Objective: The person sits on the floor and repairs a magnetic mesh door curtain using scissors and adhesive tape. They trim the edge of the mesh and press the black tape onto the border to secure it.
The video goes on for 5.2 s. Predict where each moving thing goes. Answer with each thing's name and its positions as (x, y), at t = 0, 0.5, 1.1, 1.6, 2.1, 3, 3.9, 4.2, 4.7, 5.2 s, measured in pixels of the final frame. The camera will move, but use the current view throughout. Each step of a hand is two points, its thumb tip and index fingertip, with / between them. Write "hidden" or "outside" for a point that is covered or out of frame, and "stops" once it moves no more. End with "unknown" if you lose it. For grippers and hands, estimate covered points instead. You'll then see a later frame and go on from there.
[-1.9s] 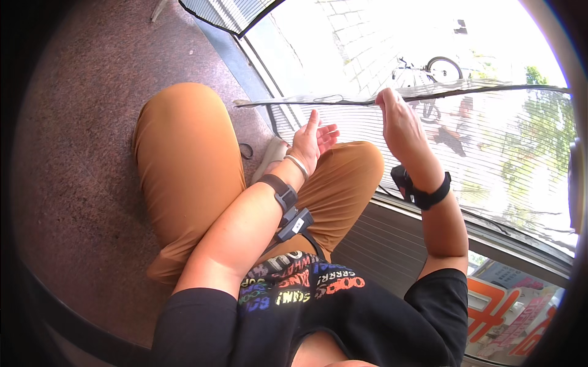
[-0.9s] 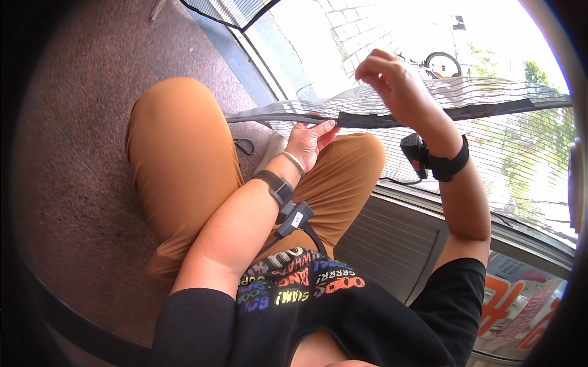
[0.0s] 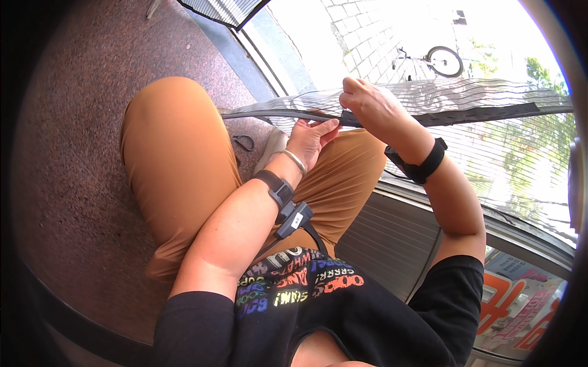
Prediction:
striped mesh curtain panel with black border: (469, 136) (469, 139) (460, 136) (481, 135) (462, 140) (416, 118) (389, 111) (391, 115) (380, 110) (378, 112)
sewing needle with black thread: hidden hidden hidden hidden hidden hidden (404, 216) (401, 228) (424, 193) (410, 195)
left hand: (336, 122)/(329, 113) (335, 125)/(328, 115) (327, 117)/(321, 110) (322, 116)/(316, 108) (324, 121)/(322, 115) (292, 92)/(291, 89) (301, 101)/(294, 75) (321, 96)/(317, 89) (308, 98)/(302, 87) (302, 107)/(302, 101)
right hand: (353, 107)/(353, 108) (348, 110)/(348, 110) (367, 85)/(359, 70) (343, 107)/(344, 106) (330, 118)/(332, 118) (327, 151)/(326, 151) (404, 217)/(411, 219) (399, 231)/(404, 232) (421, 196)/(420, 194) (433, 182)/(432, 186)

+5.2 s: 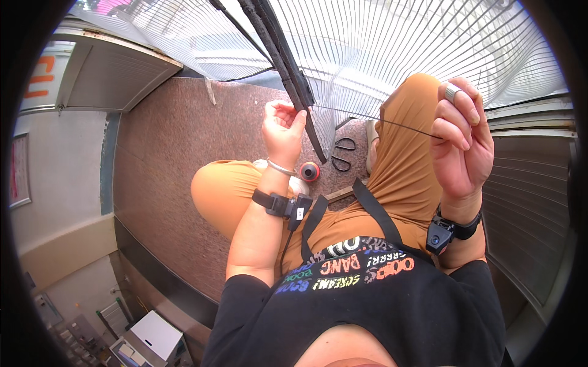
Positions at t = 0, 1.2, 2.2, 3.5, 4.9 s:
striped mesh curtain panel with black border: (386, 50) (399, 27) (394, 41) (387, 54) (386, 49)
sewing needle with black thread: (443, 138) (347, 135) hidden (332, 129) (326, 126)
left hand: (304, 111)/(296, 108) (328, 141)/(328, 123) (350, 155)/(352, 131) (315, 117)/(310, 108) (322, 126)/(312, 121)
right hand: (477, 93)/(478, 102) (359, 125)/(352, 124) (372, 125)/(358, 121) (337, 134)/(334, 130) (332, 127)/(332, 129)

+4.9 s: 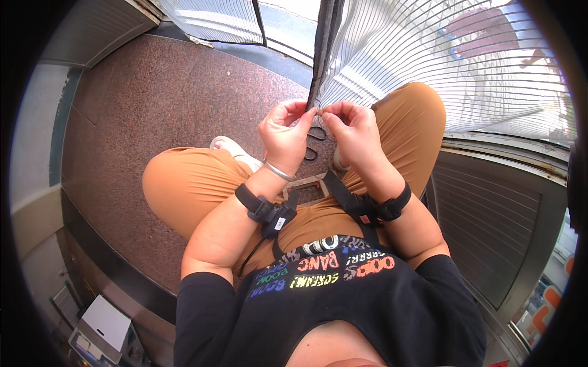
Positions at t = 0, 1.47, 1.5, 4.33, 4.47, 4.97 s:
striped mesh curtain panel with black border: (404, 55) (443, 40) (444, 38) (492, 58) stops
left hand: (313, 112)/(305, 103) (314, 108)/(311, 99) (314, 109)/(311, 100) (364, 133)/(364, 128) (362, 123)/(359, 122) (379, 121)/(378, 123)
right hand: (326, 115)/(323, 117) (322, 104)/(332, 108) (324, 105)/(335, 108) (317, 97)/(308, 85) (365, 86)/(353, 74) (403, 89)/(401, 90)

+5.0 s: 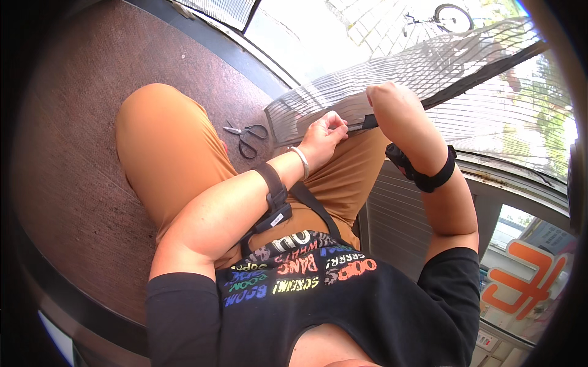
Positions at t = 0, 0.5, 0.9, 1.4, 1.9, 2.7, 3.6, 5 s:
striped mesh curtain panel with black border: (459, 96) (456, 101) (456, 102) (456, 108) (455, 110) (462, 111) (477, 122) (493, 122)
sewing needle with black thread: hidden hidden hidden hidden hidden (388, 129) (429, 127) (372, 61)
left hand: (347, 127)/(344, 129) (349, 127)/(348, 129) (348, 126)/(346, 129) (346, 125)/(345, 129) (346, 124)/(346, 129) (348, 133)/(354, 128) (354, 153)/(373, 148) (356, 123)/(360, 125)
right hand: (381, 104)/(379, 105) (375, 108)/(375, 110) (370, 113)/(369, 113) (357, 127)/(359, 128) (351, 128)/(350, 127) (398, 132)/(400, 130) (432, 132)/(430, 128) outside

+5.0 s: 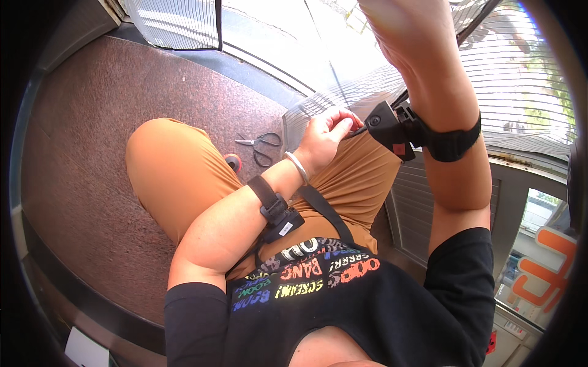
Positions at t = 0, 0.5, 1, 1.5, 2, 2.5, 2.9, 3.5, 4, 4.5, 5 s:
striped mesh curtain panel with black border: (505, 96) (438, 77) (375, 43) outside (285, 13) (269, 20) (270, 21) (394, 29) (452, 51) (445, 61) (414, 76)
black scissors: (260, 146) (260, 146) (260, 146) (257, 148) (253, 150) (256, 153) (252, 156) (315, 158) (340, 213) (333, 207) (349, 196)
left hand: (355, 122)/(360, 122) (326, 86)/(338, 106) (260, 50)/(265, 67) (270, 50)/(279, 69) (278, 62)/(283, 83) (287, 74)/(291, 99) (284, 74)/(290, 97) (288, 72)/(294, 92) (272, 65)/(278, 83) (284, 89)/(292, 105) (319, 114)/(328, 132)
right hand: outside (360, 179)/(340, 181) (265, 162)/(265, 161) (261, 156)/(262, 152) (270, 158)/(269, 153) (265, 157)/(264, 152) (262, 151)/(261, 145) (331, 174)/(315, 157) (357, 228)/(345, 212) (345, 201)/(333, 224) (353, 195)/(341, 212)

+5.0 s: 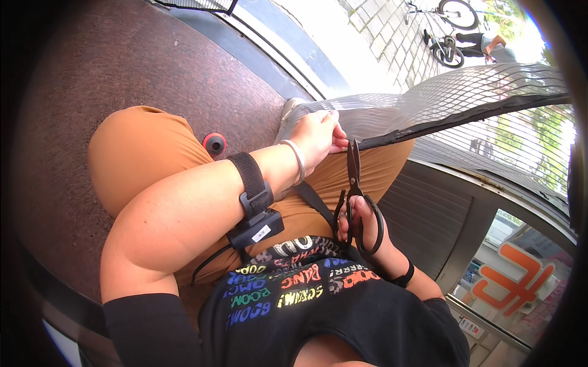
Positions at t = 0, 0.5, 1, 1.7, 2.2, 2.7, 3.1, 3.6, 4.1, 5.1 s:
striped mesh curtain panel with black border: (469, 124) (459, 129) (466, 122) (462, 122) (459, 121) (452, 72) (452, 72) (452, 72) (456, 52) (456, 86)
black scissors: (356, 197) (367, 197) (368, 193) (367, 190) (358, 191) (379, 162) (409, 147) (407, 134) (408, 135) (408, 128)
left hand: (335, 110)/(341, 131) (351, 127)/(354, 146) (355, 128)/(356, 147) (355, 127)/(354, 146) (352, 130)/(356, 146) (356, 118)/(353, 132) (318, 110)/(310, 116) (230, 132)/(223, 127) (293, 10)/outside (303, 75)/(297, 72)
right hand: (358, 196)/(343, 210) (373, 193)/(351, 209) (372, 191)/(353, 209) (371, 189)/(352, 203) (354, 195)/(349, 210) (360, 170)/(369, 168) (398, 148)/(389, 146) (396, 137)/(408, 132) (394, 138)/(407, 134) (396, 133)/(407, 130)

